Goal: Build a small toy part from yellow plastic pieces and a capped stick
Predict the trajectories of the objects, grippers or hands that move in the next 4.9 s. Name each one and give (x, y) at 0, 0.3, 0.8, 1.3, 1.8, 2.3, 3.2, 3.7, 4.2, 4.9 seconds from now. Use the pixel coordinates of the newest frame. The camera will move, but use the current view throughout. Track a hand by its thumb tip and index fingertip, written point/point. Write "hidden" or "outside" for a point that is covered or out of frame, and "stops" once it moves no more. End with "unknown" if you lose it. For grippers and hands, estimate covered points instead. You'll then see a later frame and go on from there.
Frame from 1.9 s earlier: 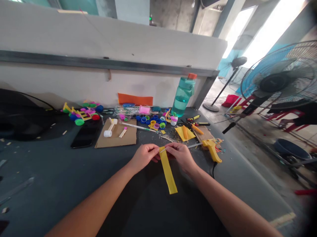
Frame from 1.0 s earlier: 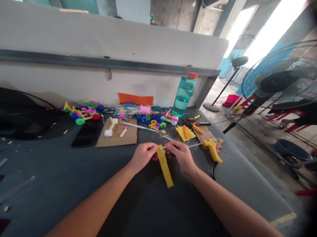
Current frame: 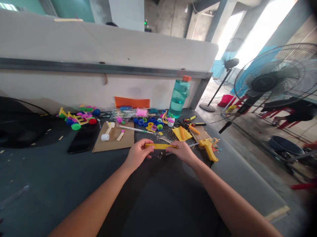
yellow plastic strip: (161, 146) (165, 140) (160, 140) (161, 144) (158, 139) (161, 142) (162, 145) (168, 141) stops
left hand: (155, 146)/(153, 143) (159, 146)/(157, 147) (153, 145)/(151, 146) (151, 141)/(148, 146) (150, 143)/(152, 143) (152, 144)/(153, 144) (163, 150)/(163, 149) (160, 149)/(161, 146) (160, 149)/(161, 151) (159, 149)/(158, 152)
right hand: (167, 147)/(168, 151) (162, 147)/(162, 147) (188, 129)/(182, 136) (171, 141)/(174, 147) (182, 138)/(181, 135) (170, 143)/(169, 141) (163, 146)/(166, 141) (163, 146)/(162, 149) (164, 146)/(164, 150) (162, 150)/(161, 148)

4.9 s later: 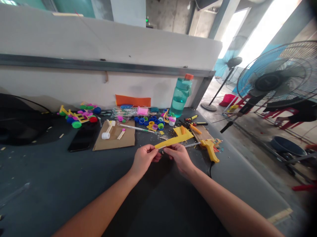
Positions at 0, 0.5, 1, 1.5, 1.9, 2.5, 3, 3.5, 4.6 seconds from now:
yellow plastic strip: (171, 141) (171, 141) (172, 141) (172, 142) (157, 134) stops
black and yellow snips: (197, 123) (197, 123) (197, 123) (197, 123) (197, 123) (197, 123) (197, 123) (189, 123) (171, 160)
orange-handled pliers: (194, 128) (194, 128) (194, 128) (194, 128) (184, 127) (185, 132) (176, 132) stops
left hand: (160, 149)/(159, 151) (159, 149)/(160, 152) (161, 149)/(160, 152) (161, 152)/(161, 154) (151, 144)/(152, 147) (151, 145)/(152, 147) (152, 144)/(152, 147) (152, 144)/(152, 146) (152, 145)/(148, 147)
right hand: (163, 149)/(162, 147) (165, 145)/(166, 150) (164, 146)/(164, 150) (164, 147)/(164, 150) (183, 131)/(187, 128) (190, 139)/(192, 129) (196, 126)/(191, 117) (195, 128)/(191, 121) (171, 167)/(169, 163)

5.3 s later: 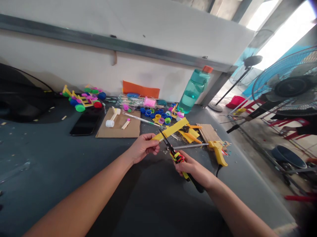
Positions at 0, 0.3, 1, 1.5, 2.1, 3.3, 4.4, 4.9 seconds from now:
yellow plastic strip: (170, 130) (171, 131) (155, 137) (157, 139) (161, 141) (168, 144) (167, 144) (169, 146)
black and yellow snips: (178, 158) (178, 158) (193, 152) (204, 120) (206, 125) stops
left hand: (162, 142)/(156, 143) (162, 142)/(156, 143) (160, 141)/(155, 142) (161, 143)/(155, 144) (165, 146)/(160, 147) (168, 147)/(166, 152) (167, 147)/(162, 154) (169, 150)/(165, 157)
right hand: (176, 166)/(174, 161) (176, 167)/(174, 161) (189, 155)/(187, 150) (205, 127)/(205, 119) (178, 140)/(176, 138) (176, 147)/(173, 147) (175, 150)/(176, 143) (173, 150)/(173, 151)

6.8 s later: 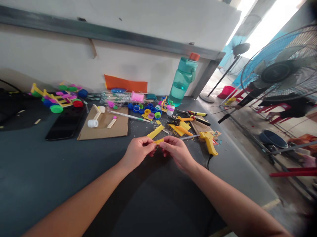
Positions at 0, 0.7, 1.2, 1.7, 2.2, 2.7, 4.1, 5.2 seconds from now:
yellow plastic strip: (158, 142) (160, 141) (160, 142) (160, 141) (159, 141) (159, 139) (150, 132) (153, 133)
yellow hot glue gun: (209, 141) (209, 141) (209, 141) (209, 141) (209, 141) (209, 141) (227, 134) (174, 150)
left hand: (157, 144)/(156, 150) (158, 144)/(158, 148) (157, 144)/(157, 146) (157, 144)/(158, 145) (158, 142)/(157, 145) (158, 142)/(155, 145) (147, 134)/(147, 137) (150, 135)/(149, 138)
right hand: (160, 143)/(162, 144) (162, 142)/(165, 145) (162, 143)/(163, 144) (162, 142)/(163, 143) (161, 142)/(162, 144) (162, 140)/(163, 142) (217, 140)/(216, 136) (171, 157)/(165, 159)

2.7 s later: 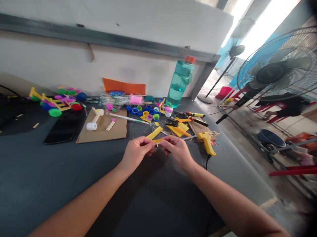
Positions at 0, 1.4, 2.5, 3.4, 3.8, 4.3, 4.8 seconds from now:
yellow plastic strip: (157, 141) (148, 133) stops
yellow hot glue gun: (207, 142) (223, 134) (170, 152) (169, 152) (171, 151) (174, 149) (174, 149)
left hand: (156, 143)/(154, 146) (145, 136)/(145, 139) stops
right hand: (161, 141)/(161, 143) (214, 141)/(214, 137) (169, 158)/(163, 161) (167, 159)/(165, 165) (169, 159)/(166, 166) (171, 156)/(168, 164) (172, 156)/(169, 164)

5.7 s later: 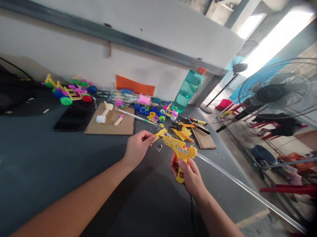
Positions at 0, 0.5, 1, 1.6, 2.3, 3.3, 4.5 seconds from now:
yellow plastic strip: (159, 134) (160, 135) (159, 134) (154, 131) (163, 136) (168, 141) (169, 142)
yellow hot glue gun: (180, 151) (179, 152) (183, 151) (219, 142) (206, 151) stops
left hand: (156, 136)/(154, 139) (156, 137)/(155, 139) (155, 135)/(153, 138) (152, 133)/(151, 135) (160, 138)/(157, 141) (165, 144)/(162, 148) (165, 144)/(164, 145)
right hand: (176, 159)/(171, 165) (174, 160)/(171, 167) (180, 160)/(172, 163) (210, 145)/(213, 143) (174, 141)/(173, 136) (171, 145)/(171, 145) (172, 144)/(172, 145)

